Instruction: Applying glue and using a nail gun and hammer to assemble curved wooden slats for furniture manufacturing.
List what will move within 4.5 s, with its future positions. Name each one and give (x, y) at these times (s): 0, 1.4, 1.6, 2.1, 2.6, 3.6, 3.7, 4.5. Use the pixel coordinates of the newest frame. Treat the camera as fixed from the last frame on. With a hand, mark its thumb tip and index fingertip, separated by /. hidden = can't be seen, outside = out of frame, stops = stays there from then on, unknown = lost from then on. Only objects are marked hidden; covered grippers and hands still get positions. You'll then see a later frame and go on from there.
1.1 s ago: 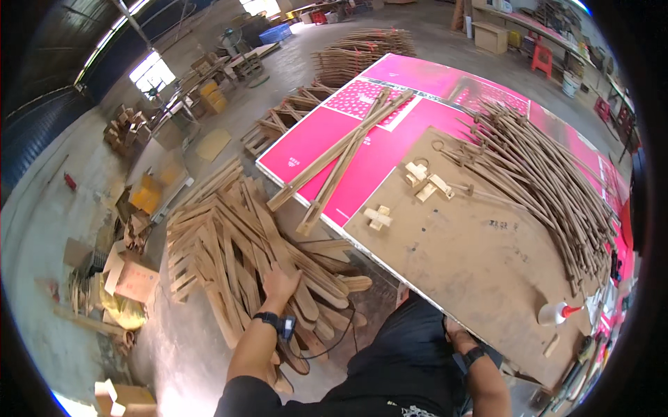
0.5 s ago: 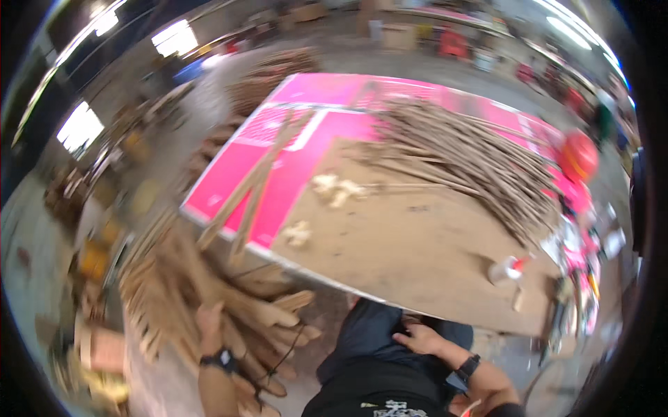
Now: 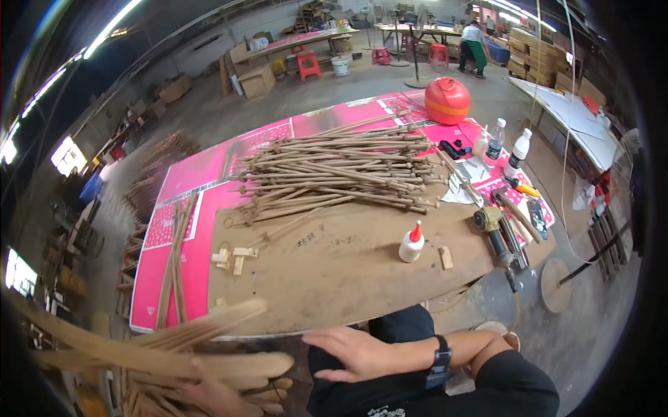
crossed curved wooden slats: (151, 352) (324, 257) (355, 275) (350, 272) (343, 269) (354, 268) stops
white glue bottle with red nozzle: (412, 245) (392, 283) (389, 302) (394, 302) (395, 290) stops
left hand: (194, 361)/(167, 360) (281, 287)/(281, 251) (321, 296)/(323, 264) (371, 288)/(363, 253) (353, 285)/(352, 256) (322, 160)/(326, 151) (322, 161)/(326, 153) (314, 239)/(316, 226)
right hand: (321, 374)/(308, 338) (386, 299)/(390, 274) (386, 319)/(386, 294) (390, 319)/(394, 293) (393, 306)/(397, 279) stops

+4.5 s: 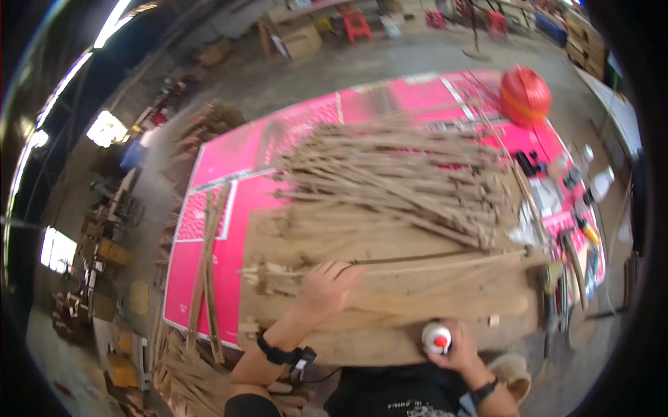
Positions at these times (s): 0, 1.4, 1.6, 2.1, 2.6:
white glue bottle with red nozzle: (437, 339) (444, 330) (444, 330) (435, 335) (493, 329)
pair of thin wooden rods with knobs: (388, 267) (369, 312) (370, 312) (389, 307) (393, 301)
left hand: (355, 283)/(360, 270) (364, 322)/(363, 314) (364, 321)/(363, 314) (356, 319)/(358, 314) (353, 315)/(353, 308)
right hand: (428, 350)/(442, 326) (435, 342)/(448, 320) (434, 342)/(447, 320) (426, 347)/(439, 322) (482, 347)/(502, 324)

